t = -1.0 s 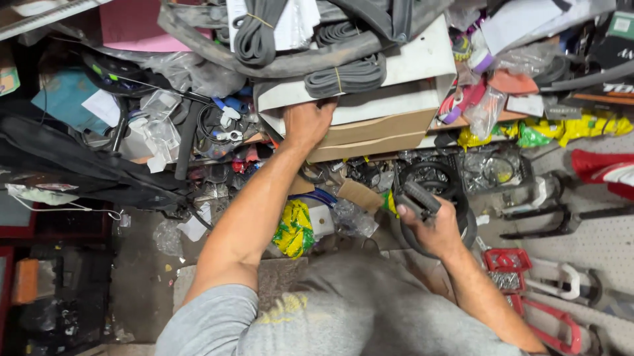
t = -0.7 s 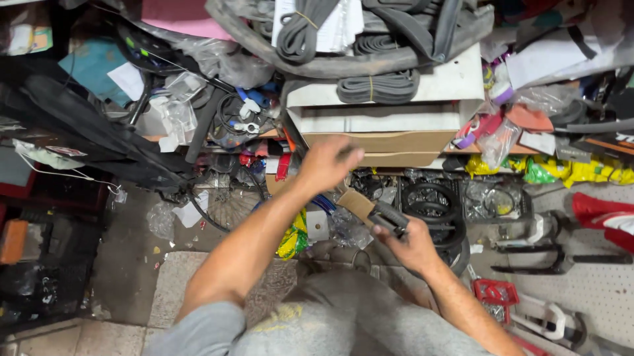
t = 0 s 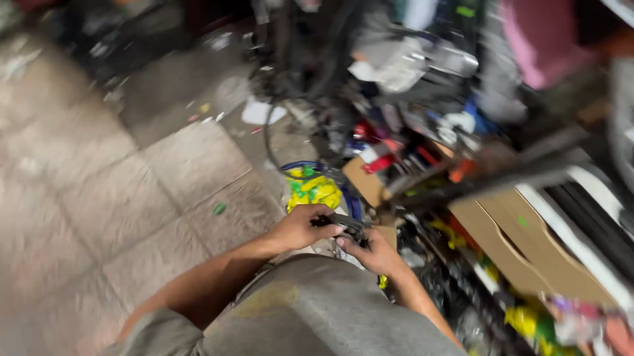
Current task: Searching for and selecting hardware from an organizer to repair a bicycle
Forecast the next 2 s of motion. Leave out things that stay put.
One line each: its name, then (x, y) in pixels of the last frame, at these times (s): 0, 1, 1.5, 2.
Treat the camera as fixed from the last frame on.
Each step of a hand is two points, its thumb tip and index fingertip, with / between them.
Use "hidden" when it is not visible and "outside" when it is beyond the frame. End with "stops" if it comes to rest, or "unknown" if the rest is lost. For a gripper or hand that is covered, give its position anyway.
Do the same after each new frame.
small black hardware case: (343, 224) (99, 128) (28, 92) outside
left hand: (340, 228)/(337, 216) (93, 128)/(87, 119) (11, 76)/(22, 81) outside
right hand: (335, 240)/(347, 249) (132, 99)/(126, 102) (49, 71)/(37, 73) outside

